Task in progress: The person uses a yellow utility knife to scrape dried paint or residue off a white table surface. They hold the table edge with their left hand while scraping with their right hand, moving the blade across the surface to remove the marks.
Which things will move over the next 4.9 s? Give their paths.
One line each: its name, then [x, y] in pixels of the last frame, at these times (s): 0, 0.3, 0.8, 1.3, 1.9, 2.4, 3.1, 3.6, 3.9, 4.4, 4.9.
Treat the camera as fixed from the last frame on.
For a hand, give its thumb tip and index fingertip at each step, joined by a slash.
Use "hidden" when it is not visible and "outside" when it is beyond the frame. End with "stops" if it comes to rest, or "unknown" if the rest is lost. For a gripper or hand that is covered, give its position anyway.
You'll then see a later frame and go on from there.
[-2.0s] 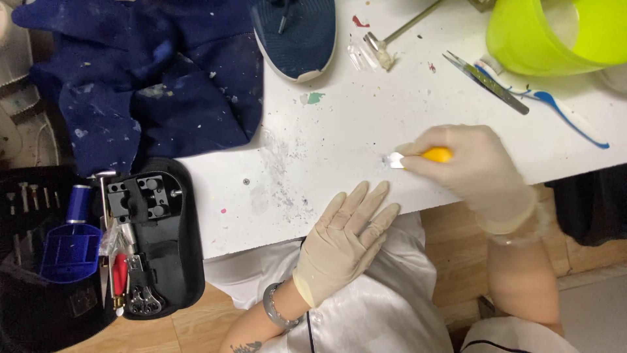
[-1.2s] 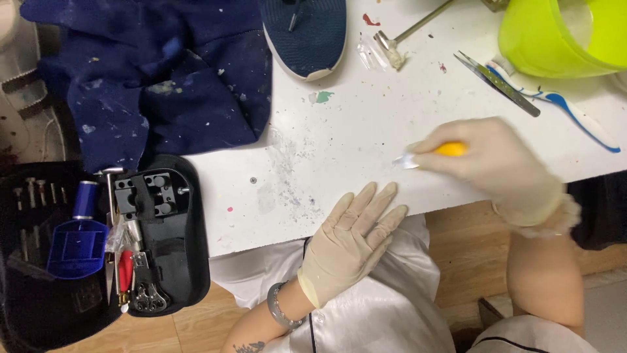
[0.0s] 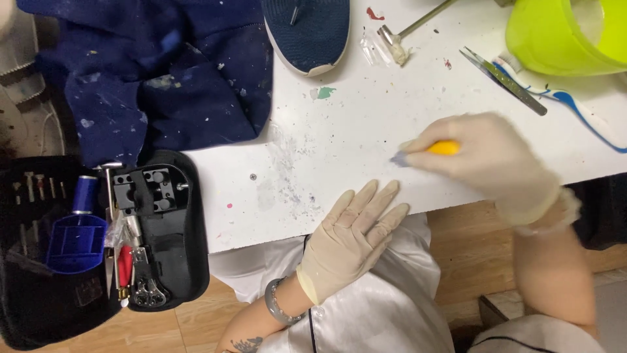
yellow utility knife: [433, 150] [415, 162] [431, 149] [459, 133] [455, 135] [460, 131] [429, 151] [423, 156] [442, 150] [478, 130] [406, 164]
right hand: [409, 156]/[410, 150] [395, 164]/[391, 162] [396, 163]/[398, 161] [416, 145]/[421, 140] [414, 149]/[414, 145] [422, 145]/[423, 139] [407, 157]/[409, 151] [392, 169]/[393, 163] [408, 158]/[416, 149] [430, 143]/[432, 135] [387, 166]/[389, 162]

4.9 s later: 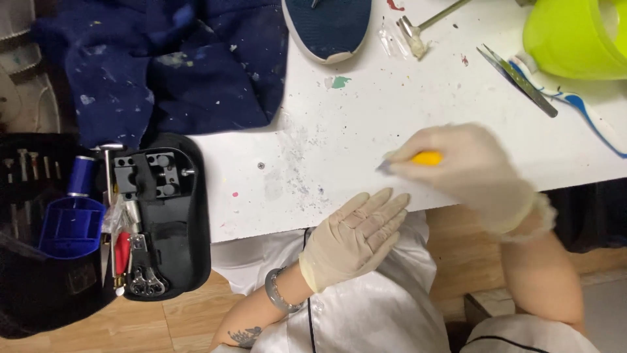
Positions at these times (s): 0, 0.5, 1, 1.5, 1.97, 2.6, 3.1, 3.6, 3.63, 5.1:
yellow utility knife: [415, 161] [489, 125] [497, 145] [491, 152] [493, 150] [459, 192] [449, 203] [431, 221] [431, 221] [424, 255]
left hand: [396, 236]/[407, 211] [396, 237]/[407, 211] [402, 167]/[389, 133] [398, 147]/[395, 149] [380, 135]/[379, 132] [335, 180]/[331, 175] [379, 238]/[378, 221] [373, 237]/[379, 220] [373, 237]/[378, 219] [380, 220]/[383, 209]
right hand: [397, 162]/[397, 157] [457, 125]/[462, 116] [474, 149]/[500, 118] [467, 159]/[492, 134] [457, 168]/[499, 130] [443, 193]/[454, 177] [416, 202]/[435, 198] [423, 219]/[430, 201] [423, 219]/[426, 207] [429, 283]/[441, 297]

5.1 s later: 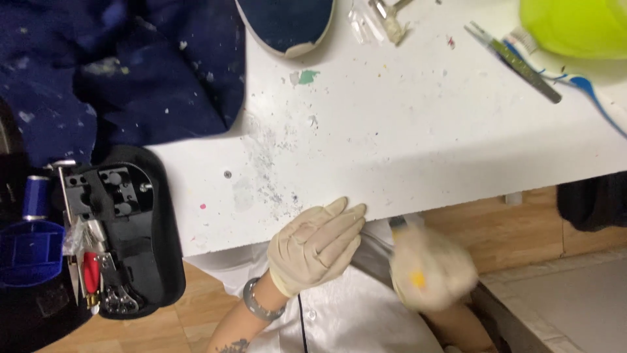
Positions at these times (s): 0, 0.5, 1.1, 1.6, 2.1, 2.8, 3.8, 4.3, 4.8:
yellow utility knife: [411, 259] [455, 229] [436, 204] [435, 202] [450, 198] [463, 179] [443, 190] [442, 196] [422, 213]
right hand: [416, 291]/[430, 304] [480, 266]/[474, 225] [424, 183]/[422, 175] [427, 173]/[418, 181] [418, 187]/[417, 190] [430, 159]/[435, 178] [427, 163]/[428, 179] [430, 167]/[426, 181] [410, 183]/[410, 191]

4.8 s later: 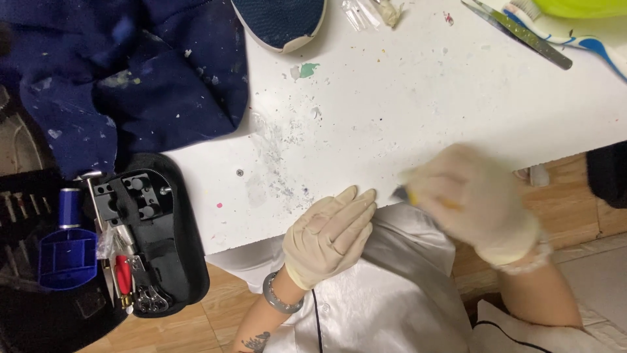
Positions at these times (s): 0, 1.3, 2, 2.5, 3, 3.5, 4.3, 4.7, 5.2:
yellow utility knife: [434, 200] [442, 189] [472, 161] [448, 170] [445, 175] [438, 179] [450, 170] [433, 184] [434, 183]
right hand: [418, 171]/[420, 180] [422, 168]/[426, 171] [443, 144]/[442, 162] [433, 151]/[433, 160] [425, 155]/[433, 160] [427, 162]/[414, 161] [423, 169]/[418, 162] [411, 180]/[410, 172] [420, 166]/[415, 163]

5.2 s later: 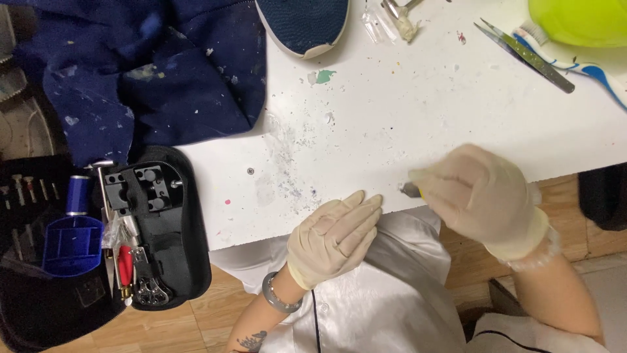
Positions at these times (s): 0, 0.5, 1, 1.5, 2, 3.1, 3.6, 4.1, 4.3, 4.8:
yellow utility knife: [441, 190] [445, 196] [466, 177] [454, 181] [471, 169] [434, 187] [441, 173] [459, 161] [476, 136] [471, 136]
left hand: [372, 225]/[377, 211] [371, 226]/[378, 210] [371, 224]/[378, 210] [371, 225]/[377, 210] [372, 223]/[378, 211] [363, 231]/[365, 216] stops
right hand: [428, 173]/[423, 170] [438, 168]/[430, 172] [454, 155]/[448, 161] [445, 152]/[446, 162] [451, 154]/[447, 157] [425, 157]/[447, 168] [438, 134]/[459, 150] [451, 126]/[451, 140] [461, 124]/[459, 137] [431, 124]/[450, 124]

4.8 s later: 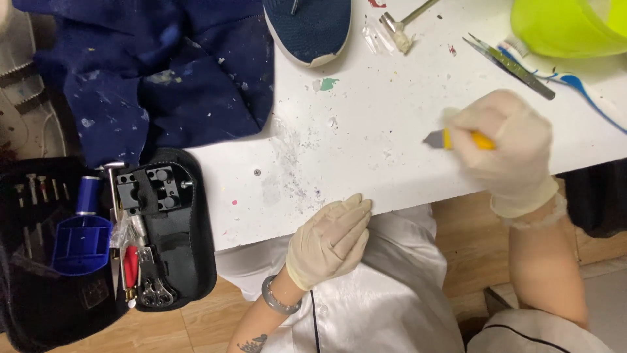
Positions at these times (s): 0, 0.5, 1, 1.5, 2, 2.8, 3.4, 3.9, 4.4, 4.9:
yellow utility knife: [464, 140] [452, 142] [453, 145] [449, 140] [438, 125] [451, 107] [422, 130] [415, 117] [395, 116] [409, 90]
left hand: [365, 230]/[368, 214] [365, 231]/[369, 214] [365, 230]/[368, 214] [365, 230]/[368, 213] [366, 231]/[367, 215] [365, 229]/[367, 214] [366, 230]/[369, 213] [372, 229]/[372, 216] [376, 228]/[373, 217] [378, 226]/[374, 221]
right hand: [427, 129]/[445, 130] [421, 128]/[434, 135] [421, 132]/[435, 139] [416, 132]/[434, 127] [406, 122]/[412, 125] [428, 96]/[427, 99] [409, 120]/[402, 113] [406, 108]/[392, 101] [373, 126]/[371, 127] [394, 104]/[383, 110]

